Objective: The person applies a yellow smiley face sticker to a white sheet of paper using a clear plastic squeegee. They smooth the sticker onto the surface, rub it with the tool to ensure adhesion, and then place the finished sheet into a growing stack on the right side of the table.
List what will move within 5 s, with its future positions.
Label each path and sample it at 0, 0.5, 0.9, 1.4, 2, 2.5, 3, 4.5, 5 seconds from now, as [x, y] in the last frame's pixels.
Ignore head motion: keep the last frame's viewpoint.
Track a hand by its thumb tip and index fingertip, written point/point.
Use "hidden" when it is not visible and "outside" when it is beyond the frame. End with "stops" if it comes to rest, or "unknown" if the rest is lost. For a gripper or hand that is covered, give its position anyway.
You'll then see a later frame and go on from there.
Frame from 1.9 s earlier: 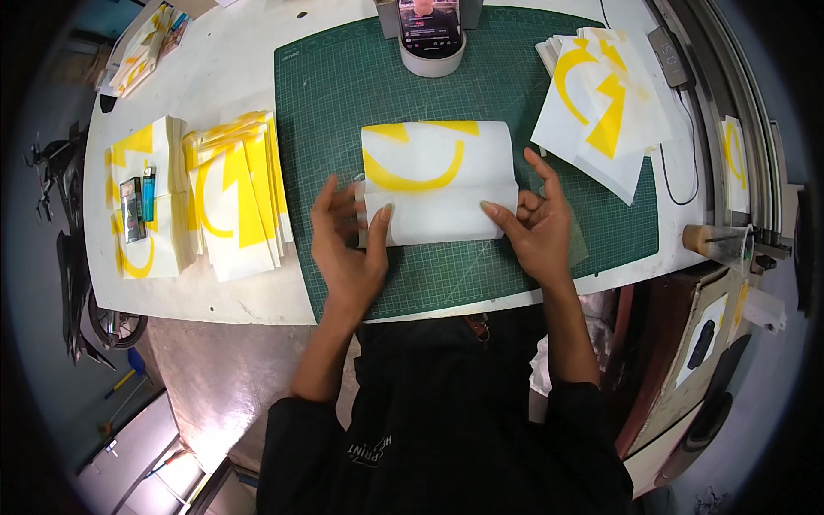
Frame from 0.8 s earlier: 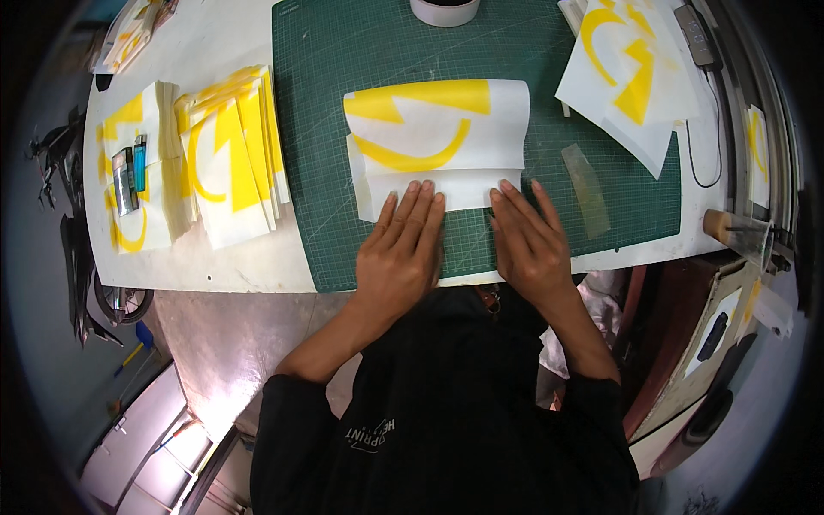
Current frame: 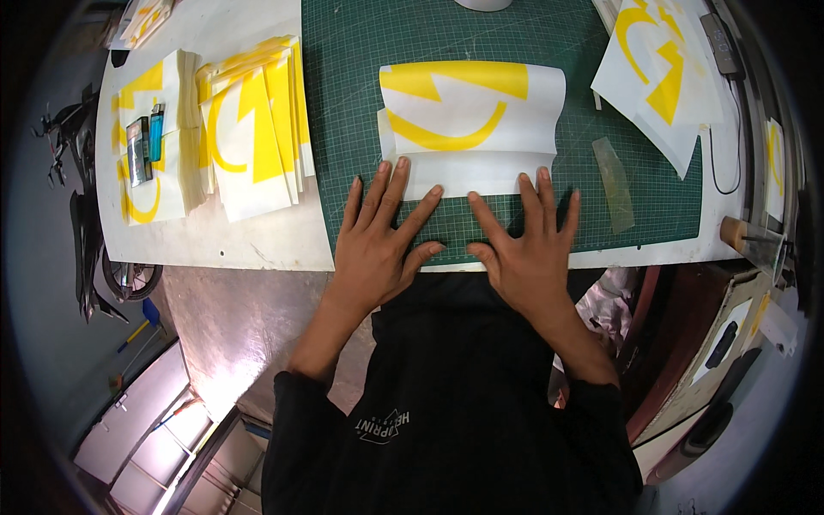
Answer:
left hand: [438, 244]/[438, 188] [439, 239]/[434, 188] [486, 218]/[458, 168] [430, 195]/[450, 163] [432, 187]/[450, 85] unknown
right hand: [468, 245]/[474, 198] [528, 234]/[543, 195] [541, 224]/[557, 193] [516, 186]/[507, 159] [512, 185]/[515, 86] [506, 205]/[504, 108] [510, 201]/[519, 78] [514, 183]/[507, 67] [470, 128]/[487, 64]

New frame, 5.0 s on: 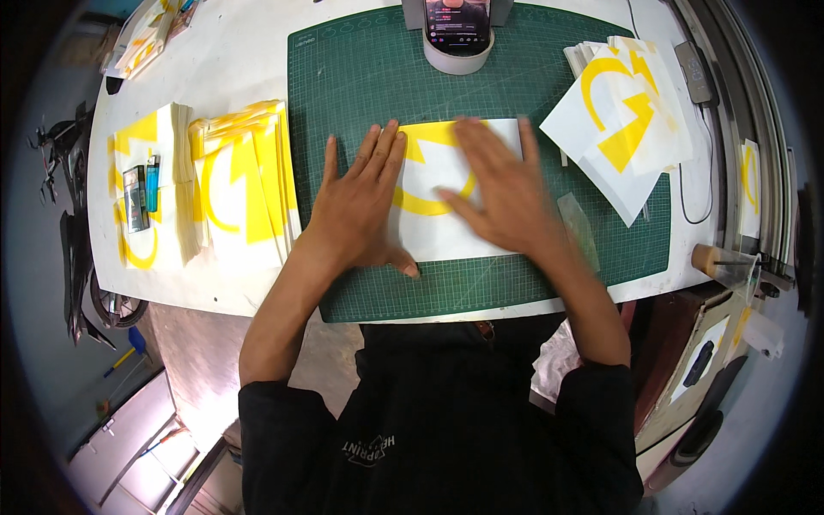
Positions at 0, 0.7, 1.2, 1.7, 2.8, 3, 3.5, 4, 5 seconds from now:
white paper bag with yellow logo: [448, 189] [452, 197] [449, 210] [446, 210] [452, 208] [452, 207] [450, 209] [455, 210] [454, 220]
white paper bag with yellow logo: [610, 133] [610, 133] [610, 133] [610, 133] [610, 133] [610, 133] [602, 168] [586, 151] [649, 99]
left hand: [403, 272]/[399, 136] [425, 238]/[431, 202] [439, 281]/[436, 241] [437, 282]/[434, 242] [426, 274]/[422, 236] [411, 275]/[395, 237] [486, 294]/[464, 237] [487, 289]/[468, 236] [491, 301]/[477, 247]
right hand: [444, 191]/[462, 126] [493, 233]/[485, 212] [482, 276]/[487, 246] [480, 280]/[488, 242] [478, 264]/[486, 230] [508, 256]/[520, 231] [559, 241]/[572, 222] [604, 209]/[613, 202] [471, 182]/[471, 177]

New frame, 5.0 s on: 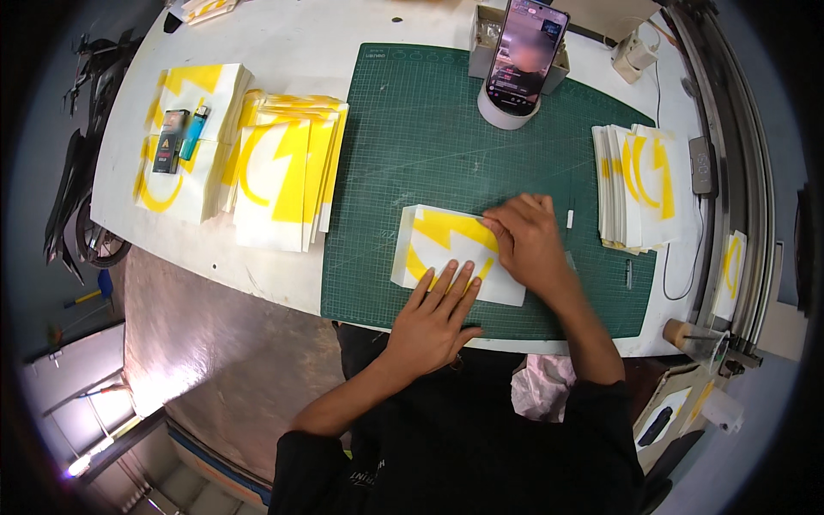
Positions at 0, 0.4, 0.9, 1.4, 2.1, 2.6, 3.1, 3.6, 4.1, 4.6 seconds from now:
white paper bag with yellow logo: [463, 252] [470, 257] [465, 258] [471, 254] [474, 238] [473, 243] [476, 247] [475, 258] stops
clear plastic squeegee: [573, 302] [573, 302] [573, 302] [573, 302] [574, 279] [569, 261] [573, 212] [468, 258] [423, 326] [504, 336]
left hand: [478, 332]/[477, 281] [460, 291]/[467, 254] [464, 288]/[457, 217] [456, 278]/[447, 210] [439, 278]/[433, 215] [445, 284]/[430, 210] [449, 291]/[439, 226] [499, 206]/[502, 205] [476, 245]/[494, 212] [464, 273]/[470, 229]
right hand: [487, 223]/[489, 218] [494, 223]/[496, 216] [493, 227]/[499, 217] [507, 270]/[533, 231] [567, 292]/[583, 286] [555, 278]/[567, 265] [568, 226]/[582, 212] [463, 264]/[469, 250] [437, 346]/[441, 335] [509, 351]/[514, 353]

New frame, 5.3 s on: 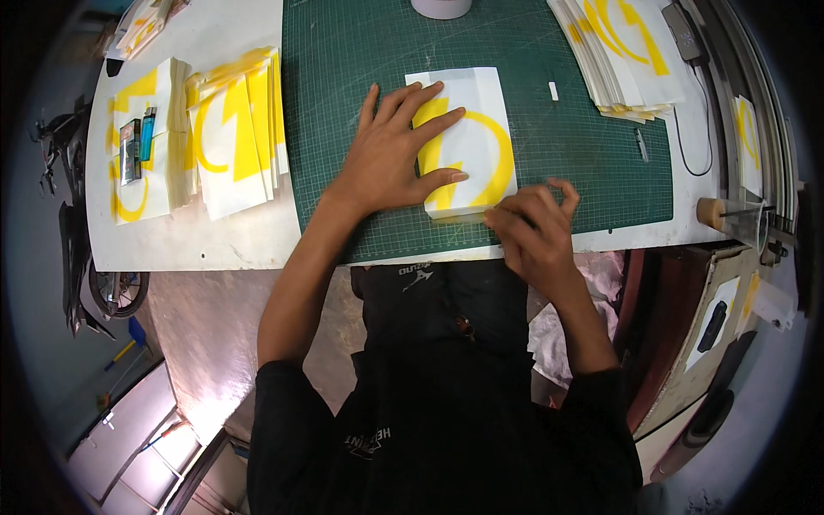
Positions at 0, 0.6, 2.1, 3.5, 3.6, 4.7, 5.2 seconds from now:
white paper bag with yellow logo: [461, 143] [462, 136] [235, 141] [233, 152] stops
white paper bag with yellow logo: [631, 41] [631, 41] [631, 41] [448, 191] [448, 191] [469, 189] [460, 182]
clear plastic squeegee: [474, 216] [522, 189] [592, 148] stops
left hand: [459, 177]/[463, 115] [459, 219]/[462, 118] [268, 164]/[239, 134] [367, 168]/[401, 169] [366, 169]/[399, 169] [342, 194]/[304, 161] [405, 173]/[424, 177]
right hand: [498, 225]/[491, 217] [536, 197]/[543, 178] [637, 116]/[651, 80] [521, 187]/[523, 167] [522, 185]/[524, 171] [568, 233]/[499, 178] [548, 203]/[511, 174]

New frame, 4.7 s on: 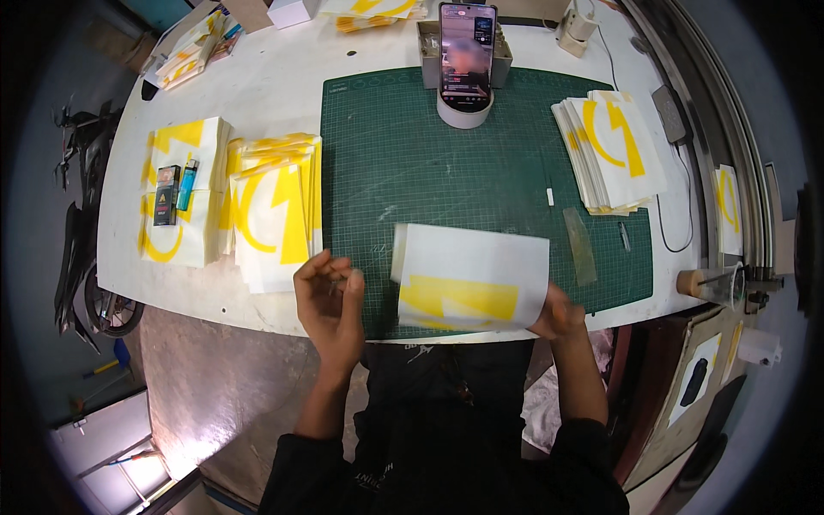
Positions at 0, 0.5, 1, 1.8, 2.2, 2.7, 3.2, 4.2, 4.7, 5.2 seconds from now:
white paper bag with yellow logo: [471, 278] [465, 272] [457, 246] [465, 235] [453, 220] [438, 210] [438, 207] [438, 208] [445, 210] [460, 231]
left hand: [369, 282]/[338, 248] [421, 267]/[436, 270] [398, 251]/[424, 244] [412, 270]/[406, 233] [403, 255]/[380, 227] [455, 293]/[450, 251] [456, 290]/[446, 239] [421, 294]/[404, 239] [457, 293]/[451, 250] [442, 284]/[453, 254]
right hand: [555, 318]/[499, 272] [540, 294]/[509, 268] [508, 294]/[513, 264] [509, 278]/[509, 263] [499, 246]/[509, 245] [510, 251]/[524, 233] [481, 267]/[484, 240] [497, 281]/[505, 248] [467, 292]/[466, 259] [480, 267]/[484, 229]

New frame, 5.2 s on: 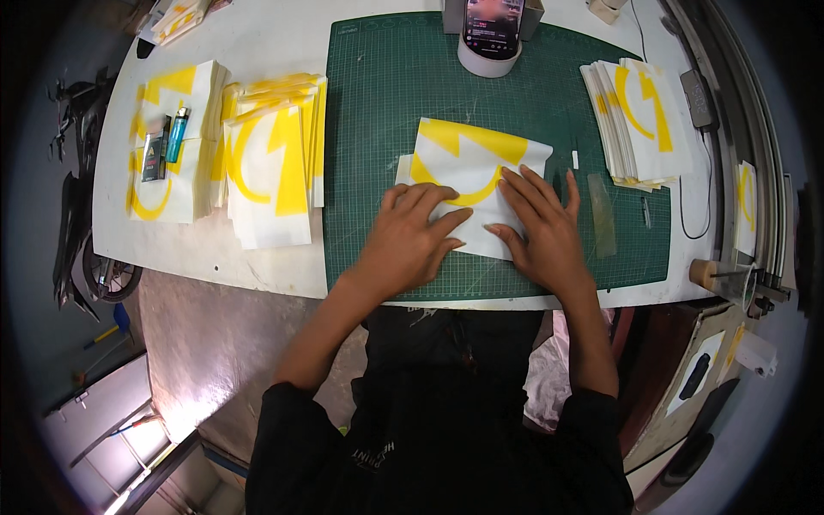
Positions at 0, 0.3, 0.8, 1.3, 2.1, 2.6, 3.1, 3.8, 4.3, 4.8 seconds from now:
left hand: [454, 244]/[468, 212] [441, 244]/[461, 193] [450, 249]/[464, 154] [435, 254]/[455, 149] unknown
right hand: [495, 229]/[502, 187] [494, 241]/[507, 183] [503, 246]/[519, 172] [502, 263]/[506, 167] [548, 263]/[529, 155] [484, 247]/[494, 159] [518, 260]/[522, 149] [491, 257]/[492, 141] [498, 244]/[504, 184] [511, 232]/[505, 216]

